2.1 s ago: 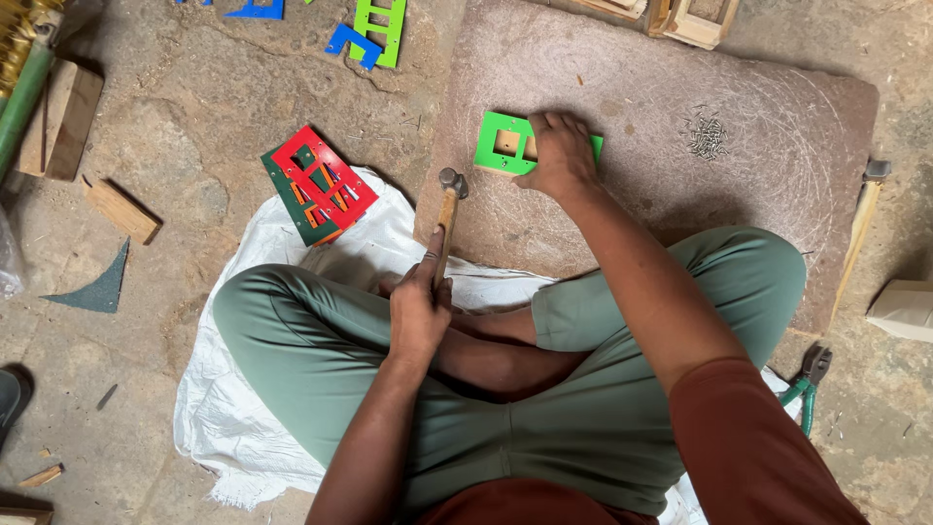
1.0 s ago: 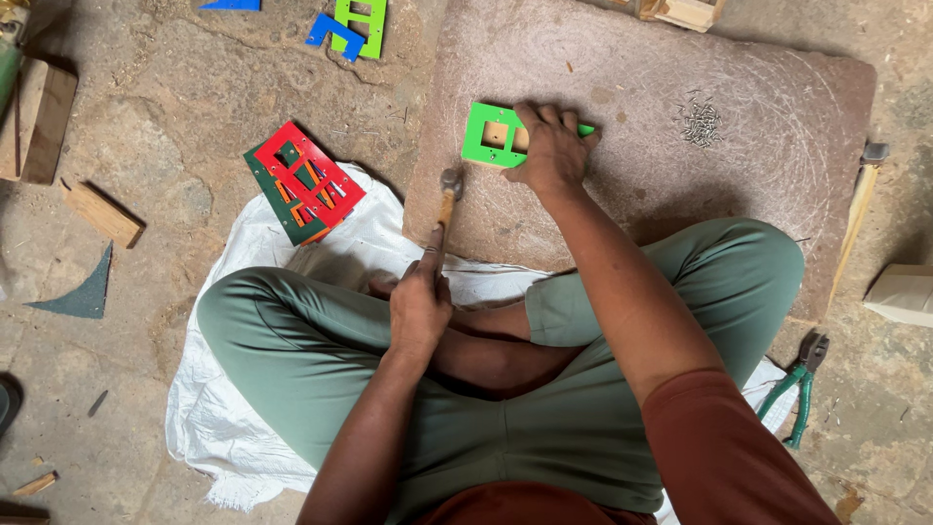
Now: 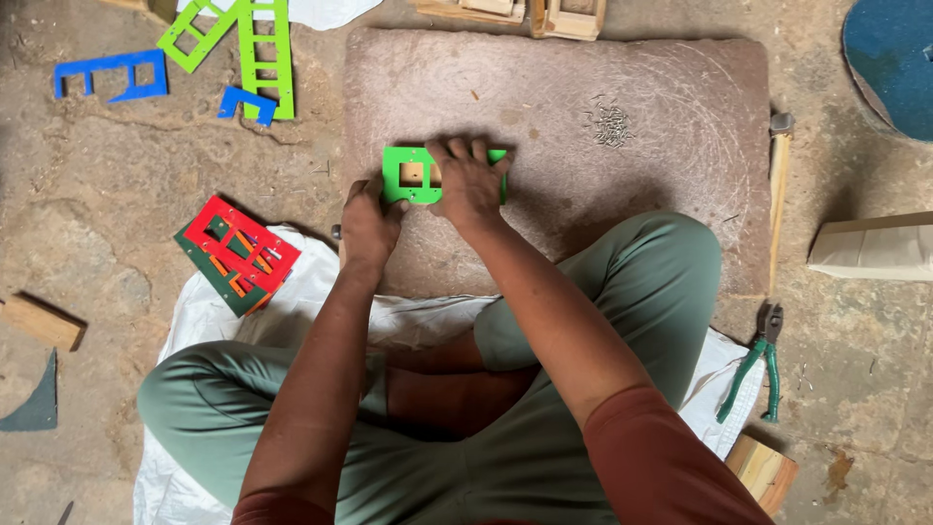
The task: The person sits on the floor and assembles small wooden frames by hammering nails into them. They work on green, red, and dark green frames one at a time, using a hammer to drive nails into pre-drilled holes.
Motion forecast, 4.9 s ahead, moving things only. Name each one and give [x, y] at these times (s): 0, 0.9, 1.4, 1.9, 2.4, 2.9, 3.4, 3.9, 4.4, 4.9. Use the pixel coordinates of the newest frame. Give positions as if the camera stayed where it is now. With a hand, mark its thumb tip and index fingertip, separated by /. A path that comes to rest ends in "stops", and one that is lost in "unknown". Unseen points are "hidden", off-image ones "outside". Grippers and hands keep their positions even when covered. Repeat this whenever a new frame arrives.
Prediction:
left hand: [405, 205]/[384, 172] [395, 208]/[388, 170] [403, 208]/[385, 175] [398, 209]/[384, 175] [393, 213]/[382, 173] [398, 212]/[382, 178] [395, 215]/[383, 182] [377, 312]/[320, 276] [381, 320]/[349, 282] [384, 319]/[364, 274]
right hand: [435, 215]/[432, 142] [495, 214]/[494, 185] [495, 206]/[500, 171] [496, 207]/[502, 175] [465, 213]/[467, 136] [460, 209]/[446, 146] stops

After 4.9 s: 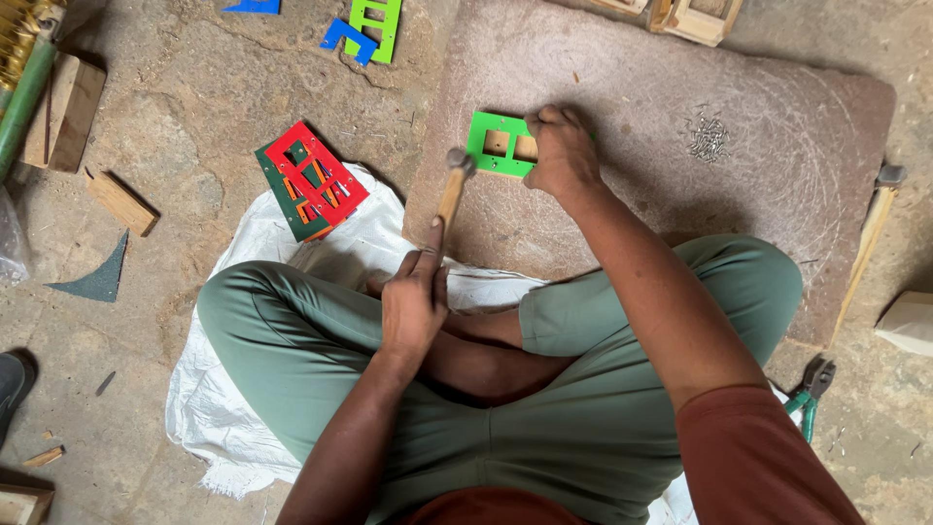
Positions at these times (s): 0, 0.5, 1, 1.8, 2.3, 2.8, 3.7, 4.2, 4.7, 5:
wooden frame with bright green three-window panel: [528, 149] [527, 146] [528, 146] [522, 151] [523, 151] [522, 144] [504, 158] stops
ball-peen hammer with wooden handle: [436, 241] [449, 228] [472, 216] [451, 223] [456, 222] [422, 227] [428, 328] [437, 326] [435, 308] [432, 304]
left hand: [442, 271]/[435, 221] [453, 255]/[451, 213] [465, 259]/[469, 214] [449, 245]/[461, 197] [452, 246]/[465, 197] [425, 266]/[418, 214] [434, 341]/[428, 303] [437, 342]/[436, 317] [440, 329]/[437, 280] [436, 326]/[434, 278]
right hand: [533, 184]/[530, 119] [532, 189]/[531, 117] [526, 186]/[533, 138] [526, 190]/[525, 120] [528, 186]/[526, 118] [525, 180]/[524, 115] [251, 430]/[205, 397] [290, 267]/[248, 242] [721, 163]/[725, 149] [701, 161]/[708, 145]

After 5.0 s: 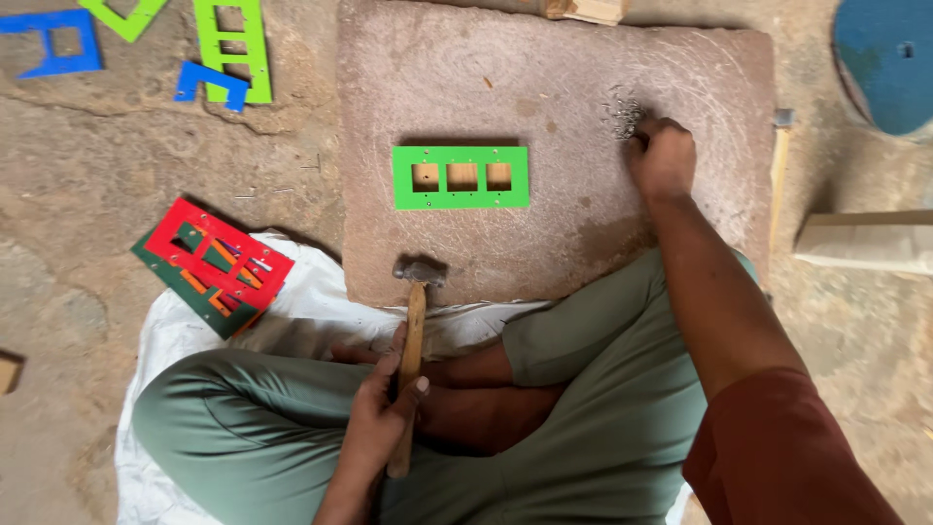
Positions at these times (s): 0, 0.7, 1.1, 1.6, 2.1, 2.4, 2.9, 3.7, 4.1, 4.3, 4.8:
wooden frame with bright green three-window panel: [461, 176] [461, 176] [461, 176] [432, 199] stops
ball-peen hammer with wooden handle: [411, 362] [399, 368] [394, 379] [408, 379] [408, 379] [408, 379] [408, 379] [408, 379] [408, 379] [408, 379] [414, 372]
small metal nail: hidden hidden [489, 215] [507, 269] [510, 242] [475, 218] [464, 222] [465, 225] [463, 225] [465, 227] [465, 219]
left hand: [422, 384]/[405, 332] [415, 385]/[395, 330] [411, 393]/[392, 340] [440, 284]/[453, 214] [441, 237]/[455, 170] [444, 227]/[449, 164] [445, 231]/[450, 165] [443, 235]/[452, 168] [445, 237]/[451, 169] [449, 245]/[447, 162] [438, 370]/[407, 331]
right hand: [632, 144]/[635, 127] [570, 170]/[563, 154] [493, 222]/[485, 210] [514, 274]/[510, 264] [515, 246]/[513, 235] [480, 224]/[479, 215] [469, 226]/[466, 220] [470, 229]/[466, 223] [470, 230]/[465, 224] [469, 230]/[472, 220] [468, 224]/[477, 215]

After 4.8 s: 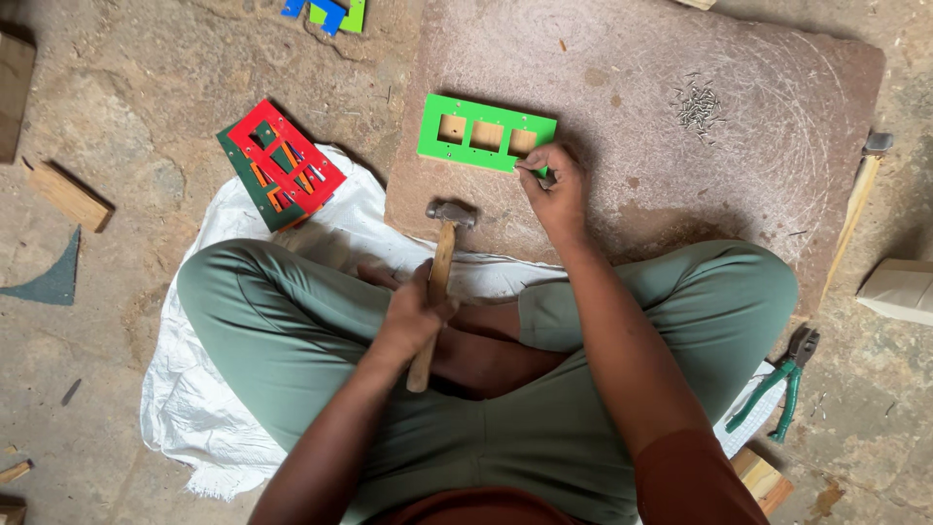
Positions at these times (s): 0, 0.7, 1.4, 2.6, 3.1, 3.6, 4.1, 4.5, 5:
ball-peen hammer with wooden handle: [434, 295] [479, 226] [475, 229] [465, 236] [467, 249] [453, 254] [443, 274] [440, 257] [470, 230]
left hand: [457, 299]/[437, 258] [478, 251]/[487, 192] [468, 254]/[485, 198] [457, 273]/[469, 212] [462, 283]/[468, 224] [461, 275]/[451, 217] [449, 288]/[444, 239] [444, 284]/[436, 233] [463, 264]/[472, 215]
right hand: [519, 169]/[530, 162] [519, 166]/[531, 159] [519, 167]/[531, 161] [514, 174]/[553, 115] [514, 174]/[534, 102] stops

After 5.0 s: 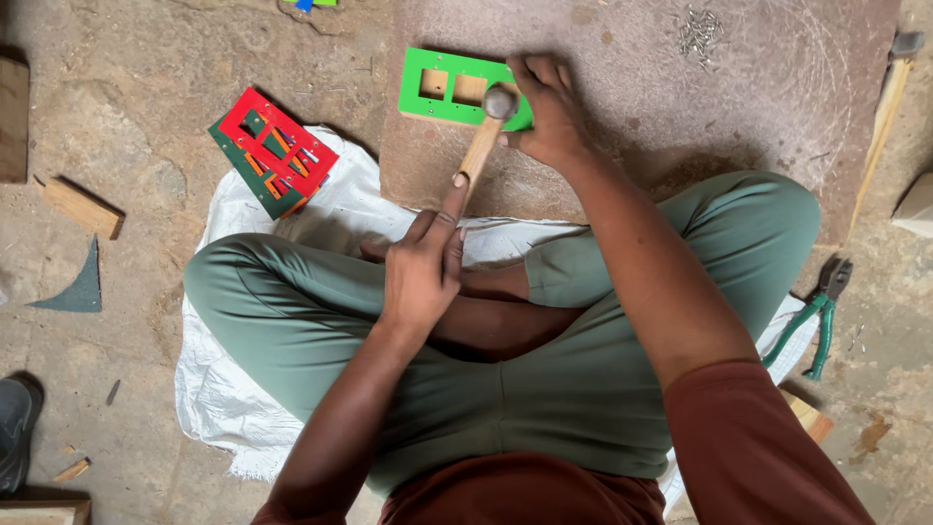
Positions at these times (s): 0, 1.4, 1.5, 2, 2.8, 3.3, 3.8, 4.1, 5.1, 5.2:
wooden frame with bright green three-window panel: [468, 90] [470, 91] [472, 89] [474, 77] [473, 85] [476, 77] [491, 67] [501, 73] [516, 56] [516, 56]
ball-peen hammer with wooden handle: [456, 197] [456, 177] [469, 169] [467, 154] [459, 179] [452, 187] [411, 221] [357, 218] [412, 222] [415, 221]
left hand: [456, 234]/[456, 181] [452, 221]/[460, 159] [462, 216]/[472, 157] [466, 203]/[471, 150] [454, 212]/[466, 154] [446, 228]/[453, 171] [419, 255]/[406, 206] [376, 243]/[344, 199] [420, 247]/[409, 196] [422, 248]/[412, 196]
right hand: [508, 143]/[513, 59] [504, 143]/[517, 57] [504, 143]/[521, 60] [499, 137]/[529, 53] [503, 134]/[528, 48] [502, 137]/[525, 52] [498, 125]/[552, 54] [471, 164]/[510, 105] [703, 55]/[727, 30] [704, 49]/[714, 41]

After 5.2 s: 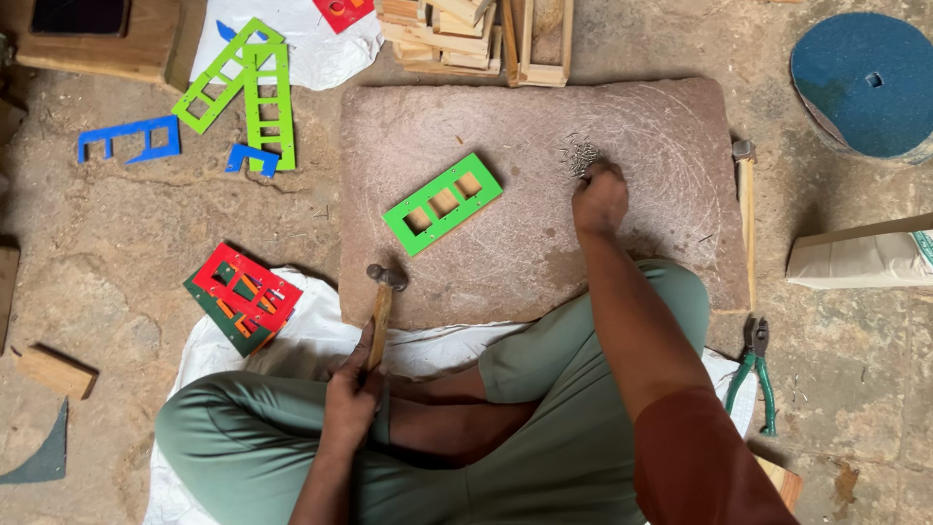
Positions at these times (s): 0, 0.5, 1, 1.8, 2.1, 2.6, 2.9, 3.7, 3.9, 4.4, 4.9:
wooden frame with bright green three-window panel: [443, 203] [443, 203] [436, 208] [445, 202] [455, 199] [425, 213] stops
ball-peen hammer with wooden handle: [373, 347] [373, 351] [399, 354] [389, 352] [395, 352] [394, 352] [392, 352] [393, 356] [390, 354] [366, 296] [370, 294]
small metal nail: hidden hidden hidden hidden hidden [430, 237] [404, 233] stops
left hand: [382, 372]/[368, 325] [382, 371]/[370, 331] [407, 368]/[397, 325] [398, 359]/[394, 330] [403, 358]/[395, 334] [403, 356]/[399, 333] [401, 359]/[389, 319] [405, 362]/[387, 322] [403, 362]/[384, 319] [374, 324]/[364, 272] [377, 320]/[372, 271]
right hand: [584, 181]/[589, 176] [587, 186]/[588, 181] [484, 218]/[483, 211] [484, 221]/[483, 196] [505, 208]/[501, 199] [434, 240]/[435, 235] [408, 237]/[406, 229] [411, 238]/[414, 225] [412, 240]/[413, 231] [413, 236]/[422, 220] [411, 237]/[421, 224]

